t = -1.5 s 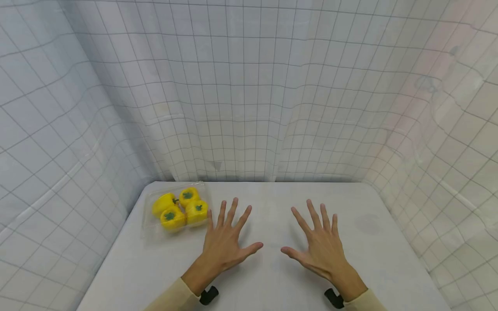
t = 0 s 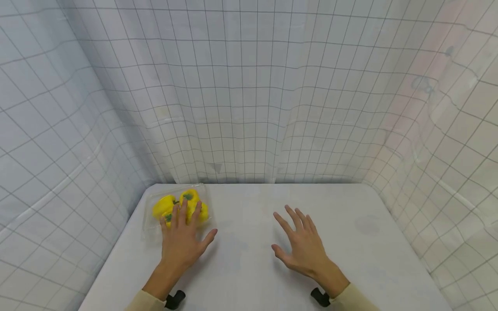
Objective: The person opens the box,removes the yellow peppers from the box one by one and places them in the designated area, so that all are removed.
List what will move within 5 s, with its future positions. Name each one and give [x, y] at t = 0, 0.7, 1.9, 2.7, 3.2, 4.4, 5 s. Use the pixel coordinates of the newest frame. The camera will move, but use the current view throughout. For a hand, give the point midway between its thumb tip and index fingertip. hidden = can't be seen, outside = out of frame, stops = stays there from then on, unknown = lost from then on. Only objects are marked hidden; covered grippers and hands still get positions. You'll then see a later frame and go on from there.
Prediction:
clear plastic clamshell box of peppers: [178, 213] [179, 210] [200, 216] [212, 219] [222, 221] [240, 223] [248, 224]
yellow bell pepper: [198, 213] [198, 213] [219, 222] [228, 226] [239, 230] [256, 233] [265, 233]
left hand: [200, 216] [187, 217] [206, 224] [214, 228] [222, 233] [233, 235] [233, 235]
right hand: [266, 229] [250, 229] [220, 230] [225, 235] [236, 237] [254, 238] [263, 238]

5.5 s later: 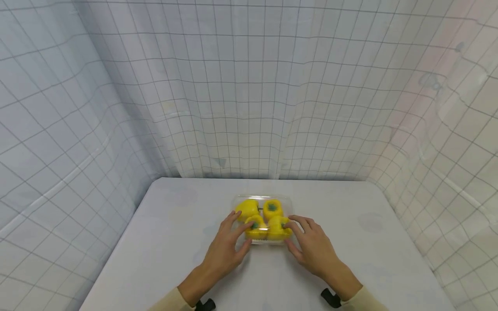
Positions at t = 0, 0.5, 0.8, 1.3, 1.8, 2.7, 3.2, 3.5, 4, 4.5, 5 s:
left hand: [244, 230] [250, 231] [250, 232] [245, 229] [235, 226] [232, 232] stops
right hand: [277, 234] [284, 232] [282, 231] [277, 231] [261, 232] [238, 236] [232, 238] [232, 241] [233, 241] [235, 239] [236, 237]

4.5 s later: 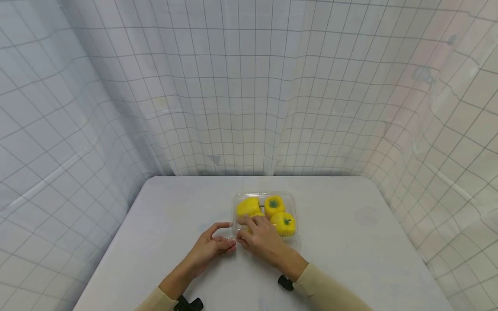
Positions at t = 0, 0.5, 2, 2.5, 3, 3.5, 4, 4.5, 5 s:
right hand: [230, 237] [230, 235] [250, 228] [264, 228] [273, 227] [276, 226] [278, 226] stops

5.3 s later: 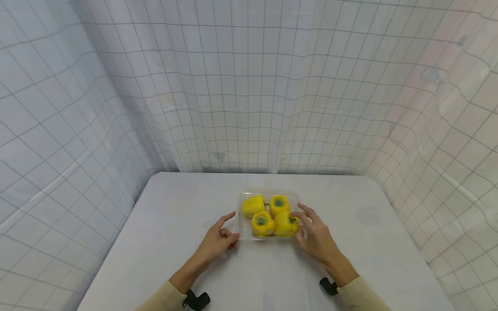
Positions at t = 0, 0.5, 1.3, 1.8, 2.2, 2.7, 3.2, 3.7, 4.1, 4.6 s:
right hand: [287, 222] [287, 219] [291, 204] [295, 195] [295, 189] [292, 184] [289, 187] [287, 192] stops

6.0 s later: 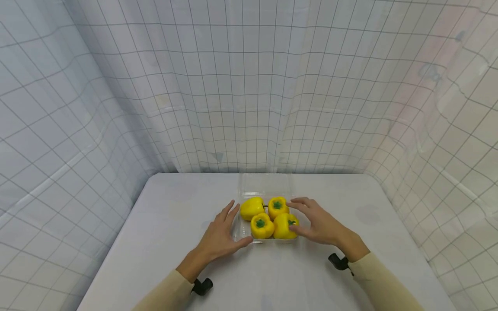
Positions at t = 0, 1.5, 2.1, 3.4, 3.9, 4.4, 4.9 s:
yellow bell pepper: [286, 226] [286, 226] [286, 226] [291, 222] [294, 217] [299, 210] [304, 205]
right hand: [280, 216] [276, 225] [276, 225] [278, 220] [280, 216] [284, 210] [292, 203]

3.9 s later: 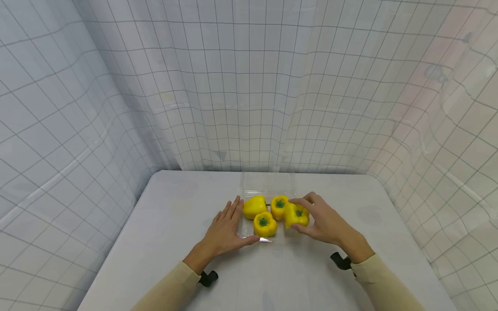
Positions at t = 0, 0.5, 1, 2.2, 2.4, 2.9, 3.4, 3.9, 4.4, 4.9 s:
yellow bell pepper: [296, 216] [302, 209] [307, 204] [316, 200] [316, 201] [315, 204] stops
right hand: [283, 215] [287, 209] [295, 202] [304, 198] [305, 198] [304, 201] [302, 201] [302, 199] [297, 200] [288, 202]

